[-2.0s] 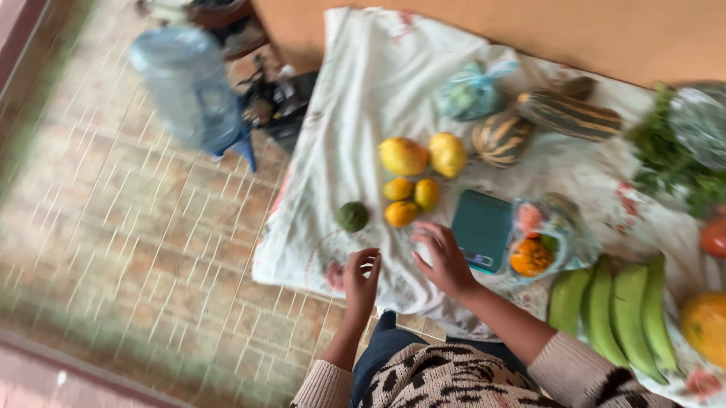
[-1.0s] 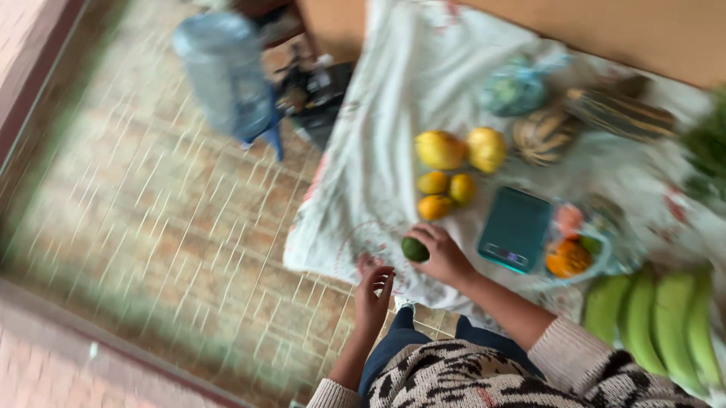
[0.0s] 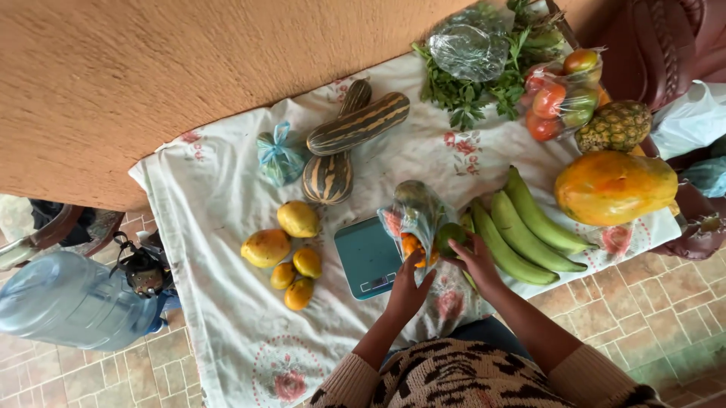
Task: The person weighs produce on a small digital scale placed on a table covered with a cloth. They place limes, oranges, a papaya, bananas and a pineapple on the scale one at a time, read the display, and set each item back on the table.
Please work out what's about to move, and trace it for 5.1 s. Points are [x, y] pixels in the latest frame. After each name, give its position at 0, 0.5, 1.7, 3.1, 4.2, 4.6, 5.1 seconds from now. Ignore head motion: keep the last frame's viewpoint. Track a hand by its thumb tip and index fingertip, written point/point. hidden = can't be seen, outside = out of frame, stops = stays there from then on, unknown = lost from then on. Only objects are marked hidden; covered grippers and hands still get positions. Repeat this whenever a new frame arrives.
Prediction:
dark green lime: [450, 238] [446, 231] [440, 216] [220, 219] [249, 195] stops
open plastic bag of mixed citrus: [415, 223] [413, 227] [414, 216] [222, 240] [242, 216] stops
left hand: [434, 273]/[421, 250] [436, 278]/[439, 270] [413, 234]/[419, 210] [171, 268]/[172, 232] [258, 250]/[243, 235] [312, 260]/[298, 240] [393, 284]/[391, 271]
right hand: [453, 241]/[456, 234] [445, 241]/[462, 217] [462, 221]/[464, 210] [245, 199]/[245, 185] [322, 204]/[317, 191] [392, 240]/[388, 228] [448, 286]/[456, 268]

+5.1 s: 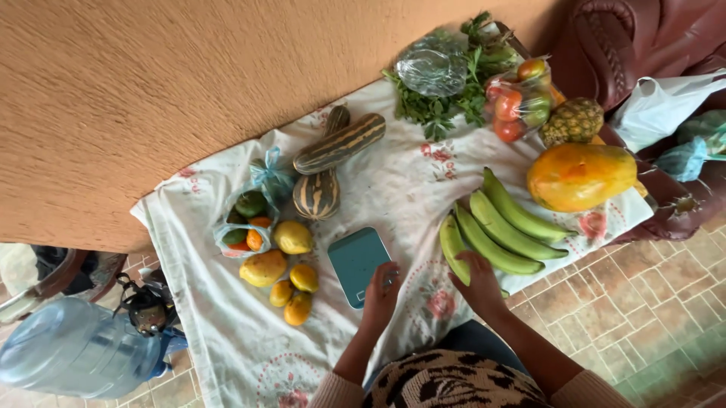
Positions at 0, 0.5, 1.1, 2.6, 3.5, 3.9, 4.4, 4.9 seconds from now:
green plantain: [454, 248] [457, 255] [459, 254] [403, 259] [368, 265] [366, 270] [367, 267] [370, 266]
left hand: [397, 277]/[394, 265] [433, 289]/[433, 276] [450, 286]/[446, 274] [369, 292]/[361, 275] [338, 268]/[336, 262] [338, 278]/[337, 277] [342, 281]/[343, 284] [341, 286]/[332, 287]
right hand: [450, 275]/[456, 257] [467, 285]/[484, 259] [462, 289]/[477, 266] [420, 293]/[420, 263] [398, 271]/[381, 248] [394, 268]/[372, 252] [394, 263]/[370, 250] [395, 262]/[376, 240]

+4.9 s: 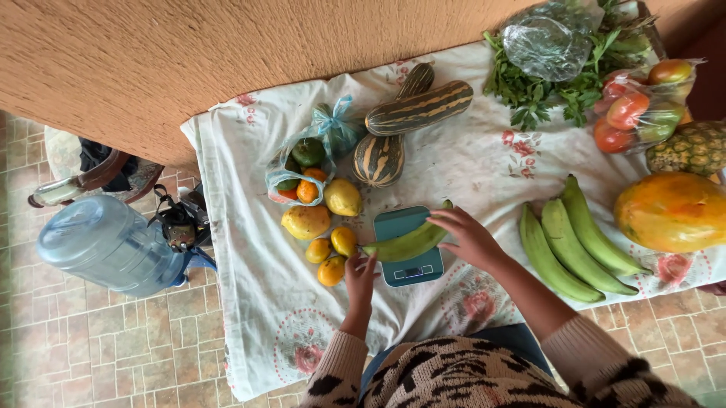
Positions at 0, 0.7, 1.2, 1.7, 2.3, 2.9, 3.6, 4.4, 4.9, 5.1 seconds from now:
green plantain: [410, 244] [412, 241] [412, 241] [412, 241] [411, 241] [427, 226] [459, 166] [454, 162] stops
left hand: [373, 256]/[363, 253] [331, 270]/[332, 264] [334, 271]/[336, 264] [355, 264]/[358, 255] [354, 257]/[358, 248] [366, 240]/[375, 229] [412, 174]/[406, 168] [452, 199]/[454, 194] [501, 226]/[503, 219] [508, 219]/[505, 207]
right hand: [440, 248]/[426, 220] [500, 257]/[505, 250] [497, 255]/[500, 248] [478, 225]/[471, 220] [465, 210]/[454, 208] [482, 195]/[473, 196] [511, 135]/[503, 133] [560, 215]/[557, 205] [592, 302]/[597, 301] [583, 307]/[588, 304]

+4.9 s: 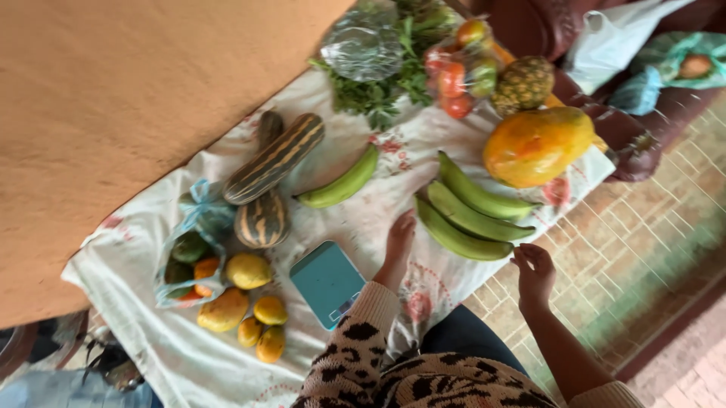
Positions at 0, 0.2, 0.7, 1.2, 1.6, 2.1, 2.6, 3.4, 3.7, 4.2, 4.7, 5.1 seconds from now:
green plantain: [456, 239] [456, 239] [461, 239] [411, 245] [339, 292] [323, 294] stops
left hand: [413, 222]/[414, 213] [418, 210]/[412, 199] [423, 207]/[415, 204] [362, 243]/[359, 236] [305, 319]/[305, 318] [306, 332]/[308, 330] [304, 335]/[312, 327] [306, 366]/[312, 354] [304, 362]/[310, 350] [305, 360]/[312, 350] [306, 359]/[313, 349] [307, 356]/[307, 342]
right hand: [517, 251]/[521, 247] [516, 256]/[520, 250] [510, 251]/[510, 248] [466, 237]/[467, 230] [376, 242]/[376, 237] [343, 242]/[342, 231] [347, 244]/[345, 230] [408, 268]/[400, 266] [410, 269]/[402, 267] [409, 270]/[401, 268] [406, 270]/[400, 268] [395, 273]/[389, 270]

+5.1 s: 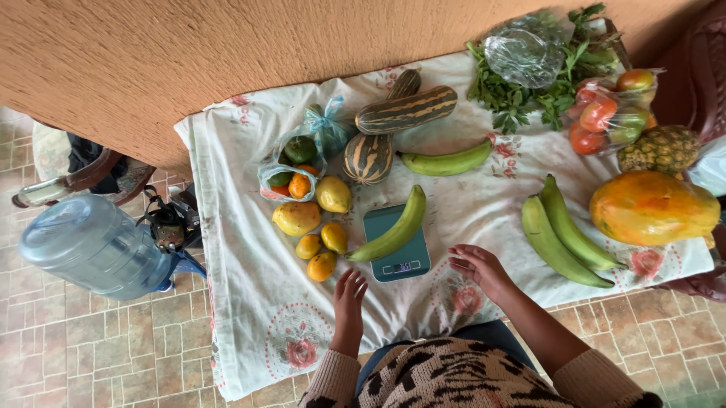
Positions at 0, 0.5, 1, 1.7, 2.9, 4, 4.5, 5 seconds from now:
green plantain: [397, 232] [397, 232] [400, 232] [454, 202] [452, 176] stops
green plantain: [554, 247] [554, 247] [554, 247] [554, 247] [554, 247] [554, 247] [550, 245] [527, 243]
left hand: [351, 278]/[352, 269] [355, 265]/[345, 252] [351, 265]/[347, 252] [404, 207]/[395, 195] [409, 192]/[401, 185] [512, 222]/[507, 205] [525, 212]/[515, 193] [488, 215]/[480, 199]
right hand: [463, 250]/[455, 247] [429, 209]/[428, 195] [428, 206]/[430, 197] [500, 202]/[496, 190] [517, 208]/[513, 197] [606, 305]/[600, 297] [606, 289]/[595, 277] [588, 276]/[574, 265]

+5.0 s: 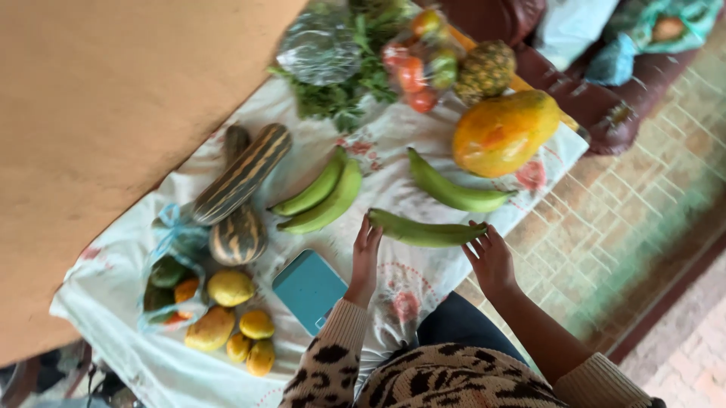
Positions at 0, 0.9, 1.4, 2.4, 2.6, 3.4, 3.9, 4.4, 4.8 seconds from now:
green plantain: [427, 232] [311, 294] [304, 292] [306, 291] [306, 291] [306, 291] [306, 291] [308, 291] [312, 288]
left hand: [378, 230]/[368, 214] [276, 342]/[278, 322] [273, 342]/[275, 323] [294, 373]/[304, 358] [296, 370]/[306, 356] [288, 362]/[297, 347] [277, 350]/[278, 333] [276, 336]/[278, 321] [275, 333]/[271, 313]
right hand: [493, 229]/[480, 222] [341, 245]/[334, 235] [331, 240]/[326, 232] [403, 256]/[397, 259] [399, 257]/[392, 257] [388, 255]/[381, 257] [351, 244]/[344, 242] [333, 247]/[326, 246] [344, 246]/[337, 238]

